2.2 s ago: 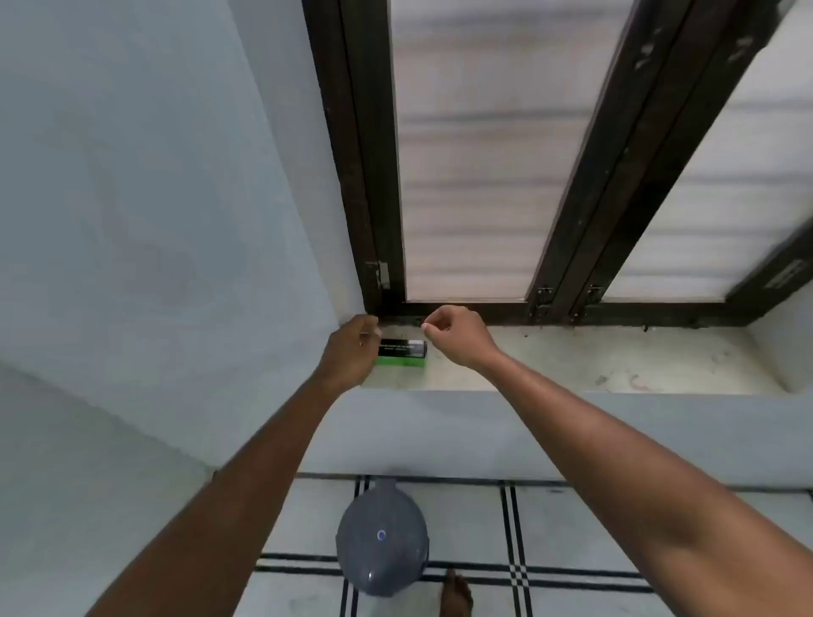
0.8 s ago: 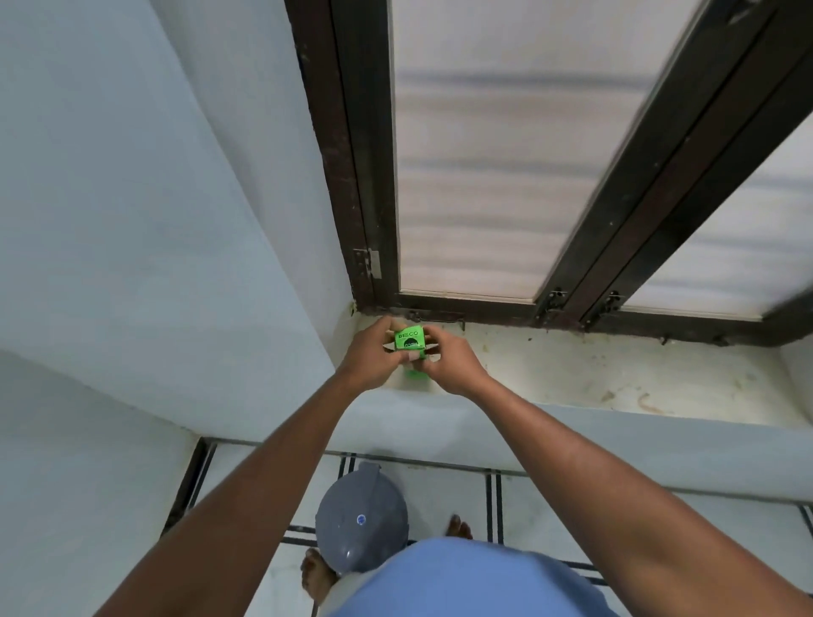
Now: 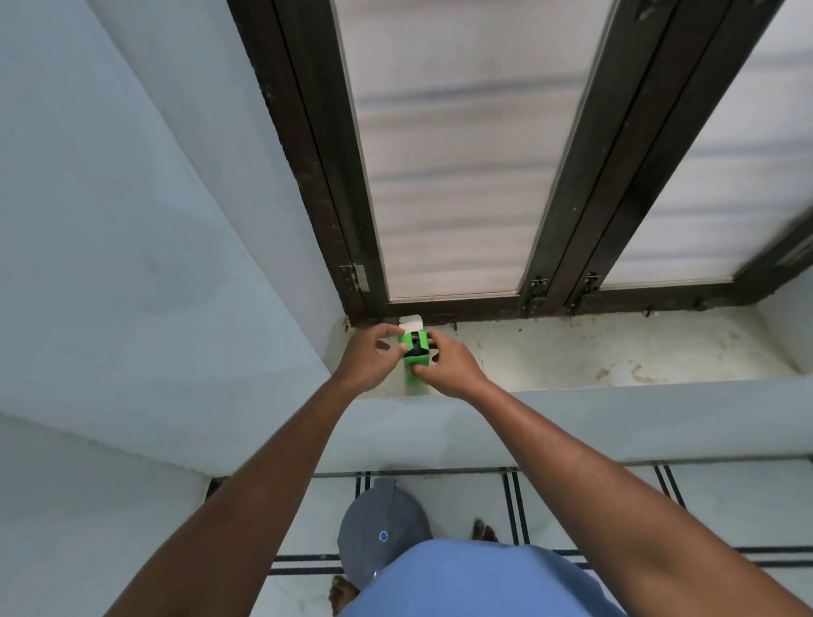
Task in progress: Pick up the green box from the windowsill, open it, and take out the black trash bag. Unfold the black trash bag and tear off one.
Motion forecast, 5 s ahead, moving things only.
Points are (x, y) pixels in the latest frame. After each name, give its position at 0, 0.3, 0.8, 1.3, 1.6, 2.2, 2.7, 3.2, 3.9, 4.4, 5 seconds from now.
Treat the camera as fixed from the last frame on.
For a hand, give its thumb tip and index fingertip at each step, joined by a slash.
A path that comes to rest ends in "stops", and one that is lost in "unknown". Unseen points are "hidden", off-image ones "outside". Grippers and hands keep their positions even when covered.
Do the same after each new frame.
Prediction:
green box: (415, 349) (413, 356) (415, 360) (414, 364) (416, 361) (423, 364) (423, 363) (390, 340) (391, 357) stops
roll of black trash bags: (415, 345) (416, 346) (415, 342) (415, 345) (413, 344) (414, 347) (408, 332) (366, 276) (418, 326) (416, 315) (383, 313)
left hand: (405, 343)/(403, 331) (407, 339)/(399, 341) (400, 352)/(398, 337) (401, 355)/(399, 345) (397, 333)/(401, 328) (417, 358)/(405, 343) (421, 347)/(402, 327) (371, 272)/(353, 259) (418, 299)/(399, 310) (412, 284)/(419, 308) (391, 288)/(405, 296)
right hand: (410, 367)/(417, 334) (409, 356)/(417, 333) (436, 341)/(426, 337) (407, 362)/(425, 331) (408, 360)/(422, 342) (403, 372)/(418, 348) (408, 371)/(418, 353) (405, 366)/(414, 336) (410, 336)/(423, 314) (430, 306)/(415, 315) (466, 295)/(454, 304)

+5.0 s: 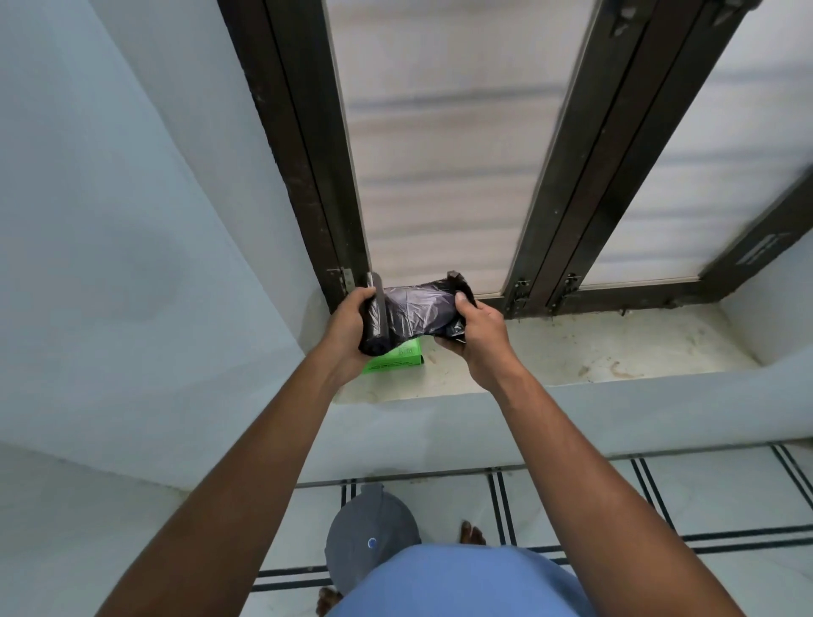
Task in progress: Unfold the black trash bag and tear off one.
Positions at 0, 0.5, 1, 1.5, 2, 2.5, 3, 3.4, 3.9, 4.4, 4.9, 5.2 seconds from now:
roll of black trash bags: (373, 315) (397, 304) (376, 301) (369, 309) (388, 300) (373, 314) (384, 307) (386, 299) (377, 304) (373, 304) stops
single black trash bag: (426, 309) (436, 320) (458, 298) (429, 303) (444, 323) (423, 314) (438, 312) (439, 316) (430, 315) (436, 316) stops
left hand: (382, 291)/(395, 299) (419, 298)/(411, 296) (396, 296)/(402, 293) (380, 288)/(384, 291) (396, 289)/(404, 293) (374, 287)/(389, 284) (392, 275)/(406, 286) (379, 265)/(399, 275) (363, 273)/(392, 282) (369, 272)/(399, 286) (361, 268)/(392, 282) (374, 271)/(394, 285)
right hand: (455, 296)/(443, 306) (423, 296)/(392, 316) (463, 291)/(456, 300) (457, 305)/(459, 310) (412, 312)/(408, 322) (444, 314)/(446, 327) (423, 316)/(424, 325) (433, 304)/(427, 319) (431, 319)/(436, 327) (415, 325)/(418, 332) (404, 323)/(405, 329) (406, 322)/(418, 333)

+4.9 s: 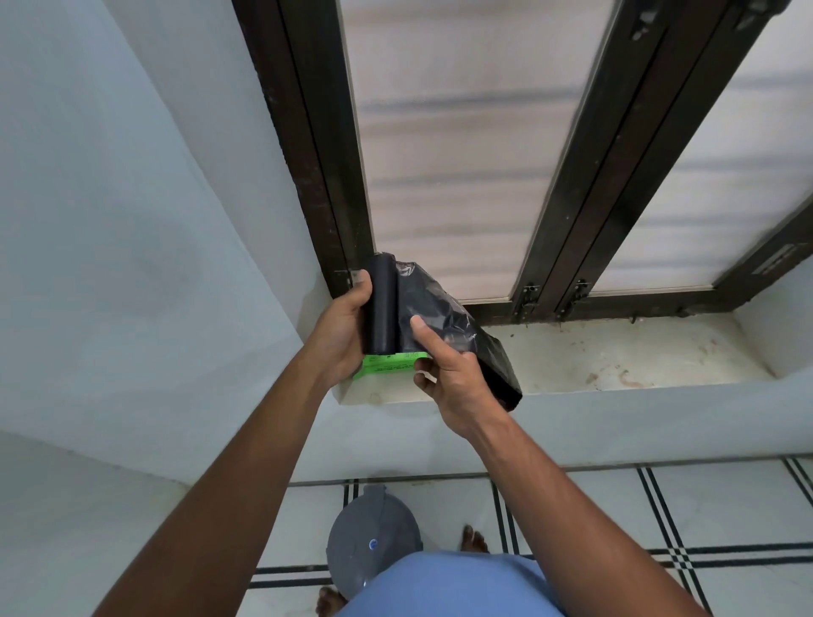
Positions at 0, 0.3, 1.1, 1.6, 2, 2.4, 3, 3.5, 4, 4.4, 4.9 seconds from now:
roll of black trash bags: (381, 303) (377, 306) (376, 308) (383, 316) (379, 325) (371, 336) (381, 333) (391, 326) (372, 316) (355, 322) (391, 375)
single black trash bag: (451, 324) (448, 318) (456, 319) (455, 353) (463, 352) (464, 351) (469, 353) (469, 358) (476, 363) (497, 362) (459, 351)
left hand: (368, 271)/(399, 285) (381, 274)/(401, 288) (371, 282)/(397, 285) (386, 289)/(401, 291) (389, 300)/(402, 290) (392, 281)/(403, 299) (393, 279)/(396, 298) (388, 272)/(389, 286) (375, 264)/(377, 275) (360, 266)/(357, 278) (448, 349)/(430, 329)
right hand: (410, 326)/(411, 333) (413, 326)/(424, 337) (421, 326)/(432, 341) (453, 264)/(447, 309) (417, 283)/(419, 300) (420, 284)/(422, 302) (415, 273)/(426, 301) (429, 264)/(438, 299) (414, 301)/(431, 318) (477, 265)/(478, 280) (456, 236)/(445, 256)

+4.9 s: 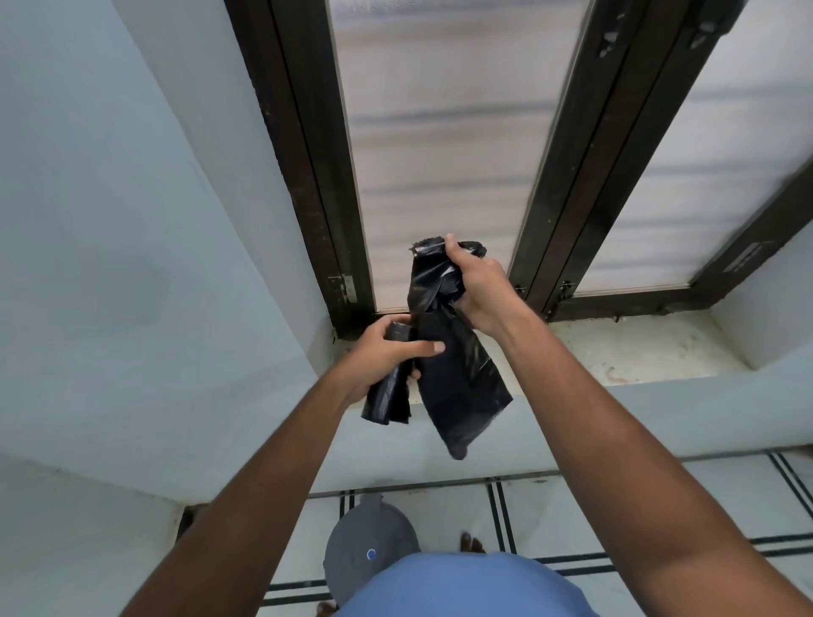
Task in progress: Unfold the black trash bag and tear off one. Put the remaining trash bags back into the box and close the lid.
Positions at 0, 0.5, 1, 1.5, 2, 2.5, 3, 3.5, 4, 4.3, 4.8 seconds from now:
green box: (389, 359) (389, 359) (389, 359) (389, 359) (389, 359) (389, 359) (389, 359) (389, 359) (359, 362) (353, 336) (403, 332)
roll of black trash bags: (386, 375) (371, 368) (345, 359) (340, 356) (371, 340) (410, 357) (419, 344) (412, 389) (340, 442) (339, 419) (364, 341)
single black trash bag: (451, 350) (431, 364) (420, 345) (417, 319) (445, 346) (464, 355) (486, 353) stops
left hand: (440, 347)/(423, 330) (418, 321)/(419, 334) (388, 332)/(374, 305) (382, 334)/(378, 330) (397, 306)/(392, 304) (435, 328)/(424, 326) (428, 298)/(418, 318) (413, 412)/(408, 378) (348, 454)/(334, 472) (348, 431)/(336, 450) (375, 343)/(369, 349)
right hand: (445, 240)/(435, 260) (436, 328)/(436, 331) (447, 316)/(463, 285) (442, 327)/(442, 317) (483, 310)/(483, 321) (518, 344)/(541, 335) (412, 373)/(419, 334) (423, 405)/(415, 379) (379, 375)/(359, 343) (372, 353)/(345, 324) (376, 347)/(381, 333)

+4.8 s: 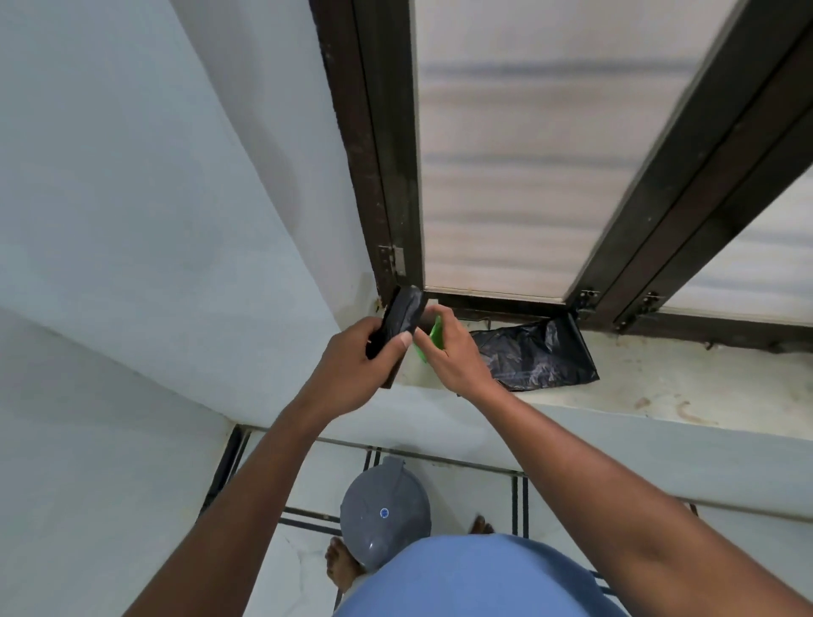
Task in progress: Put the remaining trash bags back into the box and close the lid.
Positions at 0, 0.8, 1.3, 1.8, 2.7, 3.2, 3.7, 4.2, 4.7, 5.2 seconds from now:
green box: (431, 333) (441, 336) (440, 334) (432, 336) (436, 330) (433, 323) (422, 318) (418, 319) (421, 335) (399, 343)
roll of black trash bags: (396, 324) (433, 326) (436, 323) (432, 319) hidden hidden hidden hidden hidden hidden
left hand: (407, 330)/(401, 334) (424, 319)/(428, 308) (428, 300)/(415, 292) (411, 317)/(418, 317) (423, 319)/(432, 311) (435, 339)/(423, 332) (431, 336)/(413, 324) (433, 332)/(406, 313) (403, 317)/(391, 330) (403, 384)/(409, 386)
right hand: (413, 328)/(422, 314) (416, 345)/(433, 311) (419, 339)/(454, 303) (445, 309)/(437, 316) (436, 324)/(445, 309) (425, 325)/(431, 306) (416, 320)/(426, 301) (417, 322)/(424, 304) (435, 356)/(435, 322) (405, 349)/(408, 328)

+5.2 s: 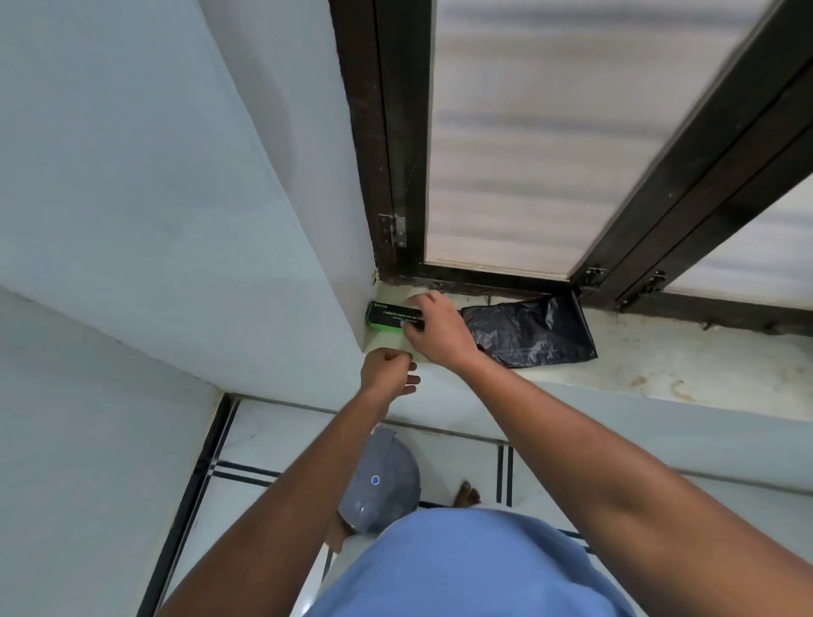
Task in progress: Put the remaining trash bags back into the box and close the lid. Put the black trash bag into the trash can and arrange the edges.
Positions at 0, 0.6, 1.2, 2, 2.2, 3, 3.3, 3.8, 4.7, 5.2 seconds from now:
single black trash bag: (530, 332) (538, 342) (360, 480) (280, 504) (267, 517) (263, 616) (267, 585) (301, 568) (381, 544) outside
left hand: (402, 360)/(408, 362) (479, 381)/(481, 375) (332, 430)/(327, 445) (139, 499)/(163, 504) (183, 522)/(210, 508) (231, 588)/(227, 556) (212, 567)/(187, 577) (209, 560)/(214, 560) (276, 545)/(290, 546) outside
right hand: (405, 324)/(408, 303) (486, 402)/(501, 355) (305, 482)/(339, 457) (352, 527)/(345, 518) (293, 545)/(331, 548) (266, 560)/(266, 574) (343, 524)/(342, 523) (336, 548)/(335, 537) (455, 605)/(431, 562) outside

